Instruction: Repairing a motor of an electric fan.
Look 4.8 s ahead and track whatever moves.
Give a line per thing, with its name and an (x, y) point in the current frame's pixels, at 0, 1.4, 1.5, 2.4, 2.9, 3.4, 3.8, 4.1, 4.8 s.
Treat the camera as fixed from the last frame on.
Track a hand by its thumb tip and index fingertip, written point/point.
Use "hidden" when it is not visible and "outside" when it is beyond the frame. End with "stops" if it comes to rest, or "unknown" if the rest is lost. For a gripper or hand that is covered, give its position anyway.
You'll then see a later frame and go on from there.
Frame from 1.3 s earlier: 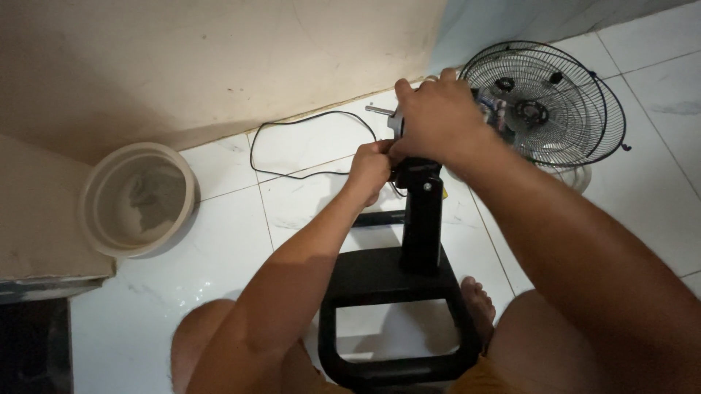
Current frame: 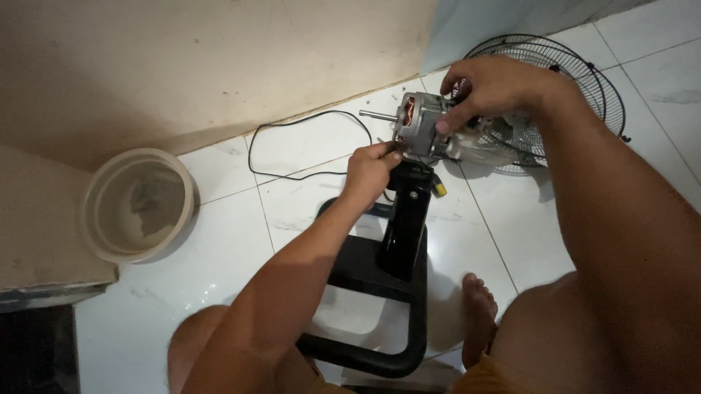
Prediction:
black fan stand with exposed motor: (399, 235) (397, 235) (395, 235) (405, 230) (416, 222) (421, 225) (423, 225) (425, 222) (405, 214)
left hand: (400, 156)/(403, 149) (401, 164)/(407, 152) (402, 165)/(404, 156) (399, 169)/(415, 157) (402, 170)/(416, 158) (409, 166)/(419, 160) (412, 159)/(418, 156) (416, 156)/(425, 148) (406, 177)/(410, 171)
right hand: (440, 133)/(449, 89) (436, 156)/(425, 97) (439, 155)/(424, 100) (440, 156)/(417, 102) (445, 165)/(420, 107) (450, 157)/(431, 103) (450, 155)/(442, 95) (450, 154)/(452, 89) (432, 202)/(422, 162)

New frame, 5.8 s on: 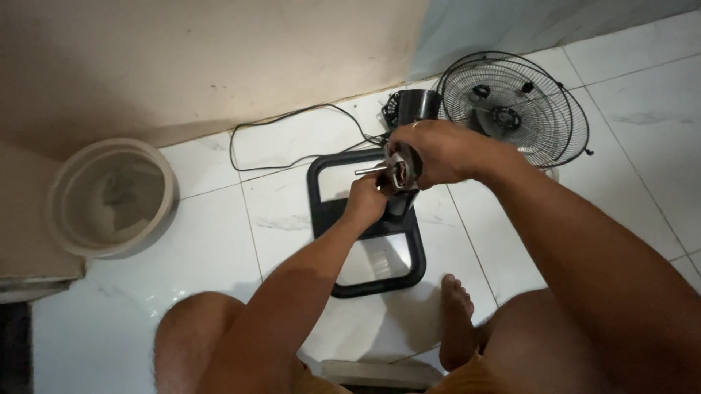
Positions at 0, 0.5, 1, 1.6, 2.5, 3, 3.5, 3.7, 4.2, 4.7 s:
black fan stand with exposed motor: (384, 214) (375, 213) (366, 196) (375, 197) (392, 191) (393, 191) (385, 192) stops
left hand: (391, 185)/(390, 178) (381, 191)/(377, 167) (361, 174)/(358, 155) (322, 141)/(319, 128) (384, 157)/(388, 106) (380, 160)/(391, 108) stops
right hand: (420, 191)/(395, 153) (409, 194)/(374, 134) (384, 155)/(359, 116) (380, 124)/(383, 105) (431, 103)/(426, 91) (439, 111)/(428, 102) (431, 135)/(423, 133) (438, 109)/(434, 104) (413, 111)/(412, 106) (415, 109)/(414, 103)

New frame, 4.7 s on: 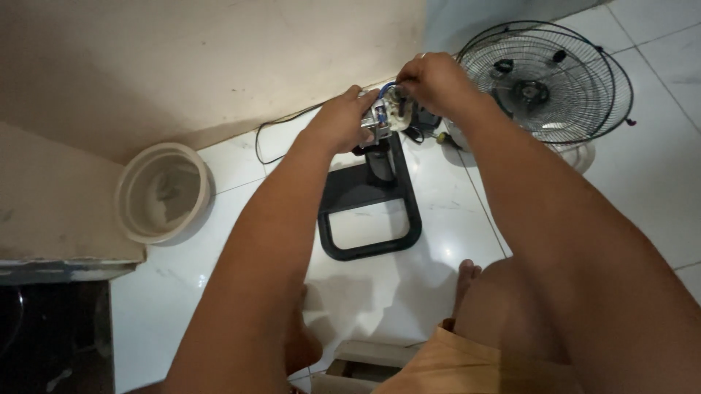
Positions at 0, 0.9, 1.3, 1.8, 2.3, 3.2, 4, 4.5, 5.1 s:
black fan stand with exposed motor: (373, 175) (371, 174) (368, 174) (367, 176) (367, 178) (367, 177) (361, 170) (364, 119) (360, 112)
left hand: (367, 142)/(375, 88) (368, 143)/(375, 89) (367, 142)/(373, 90) (366, 145)/(371, 92) (365, 143)/(372, 92) (368, 144)/(367, 89) (373, 141)/(370, 81) (370, 134)/(369, 79) (363, 122)/(366, 65)
right hand: (400, 87)/(401, 81) (401, 95)/(394, 98) (412, 106)/(391, 108) (407, 115)/(391, 102) (406, 109)/(406, 100) (391, 86)/(389, 80) (444, 82)/(446, 86) (409, 153)/(417, 144) (417, 160)/(426, 152)

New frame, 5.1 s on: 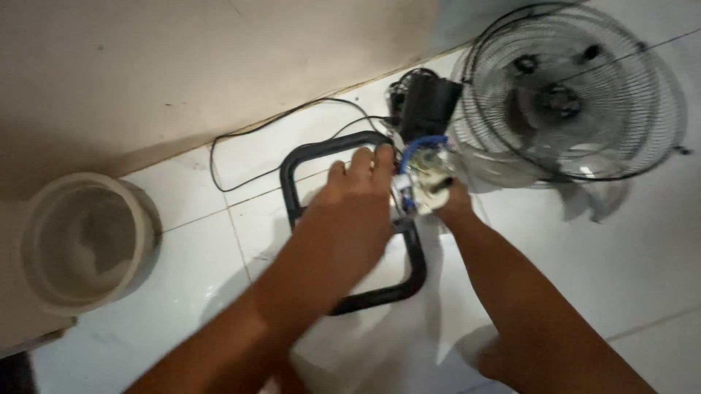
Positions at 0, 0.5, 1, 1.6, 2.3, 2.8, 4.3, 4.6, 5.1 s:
black fan stand with exposed motor: (375, 217) (360, 267) (367, 274) (365, 272) (362, 276) (361, 279) (362, 278) (362, 279) (367, 275)
black and yellow screwdriver: hidden (522, 198) (529, 256) (503, 218) (513, 205) (465, 176) (473, 178) (464, 178) (476, 184)
left hand: (378, 229)/(382, 152) (367, 227)/(382, 148) (376, 235)/(377, 161) (372, 238)/(373, 160) (368, 244)/(371, 164) (370, 250)/(372, 169) (365, 256)/(374, 168) (371, 258)/(375, 168) (391, 234)/(380, 176)
right hand: (415, 204)/(424, 192) (515, 161)/(495, 151) (602, 296)/(512, 200) (509, 294)/(486, 195) (450, 224)/(448, 218) (408, 198)/(424, 209) (412, 199)/(439, 191) (409, 199)/(435, 189) (418, 205)/(441, 203)

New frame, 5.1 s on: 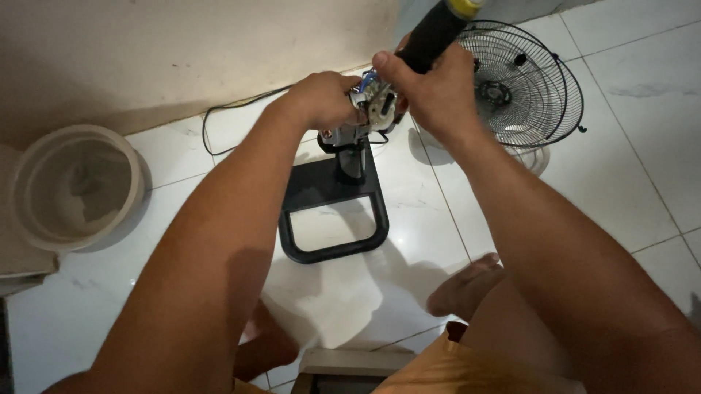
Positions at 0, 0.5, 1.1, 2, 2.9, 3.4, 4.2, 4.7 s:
black and yellow screwdriver: (421, 50) (428, 44) (420, 37) (416, 48) (393, 78) (398, 73) (392, 75) (411, 71)
left hand: (363, 124)/(355, 85) (360, 74)/(354, 83) (342, 99)/(341, 85) (354, 102)/(357, 85) (364, 118)/(354, 86) (368, 123)/(355, 87) stops
right hand: (378, 59)/(396, 66) (381, 49)/(400, 59) (379, 45)/(389, 47) (395, 77)/(405, 63) (386, 107)/(389, 92) (381, 99)/(392, 88) (384, 97)/(393, 86) (384, 84)/(395, 85)

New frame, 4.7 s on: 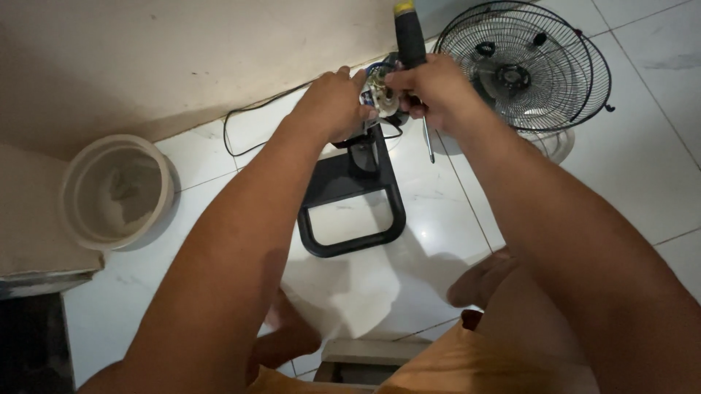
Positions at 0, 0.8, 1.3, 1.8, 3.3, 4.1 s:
black and yellow screwdriver: (414, 61) (413, 51) (412, 67) (415, 67) (402, 66) (428, 44)
right hand: (387, 77)/(398, 77) (393, 68)/(406, 51) (394, 83)/(411, 52) (399, 89)/(412, 53) (387, 87)/(398, 60) (407, 58)/(430, 29)

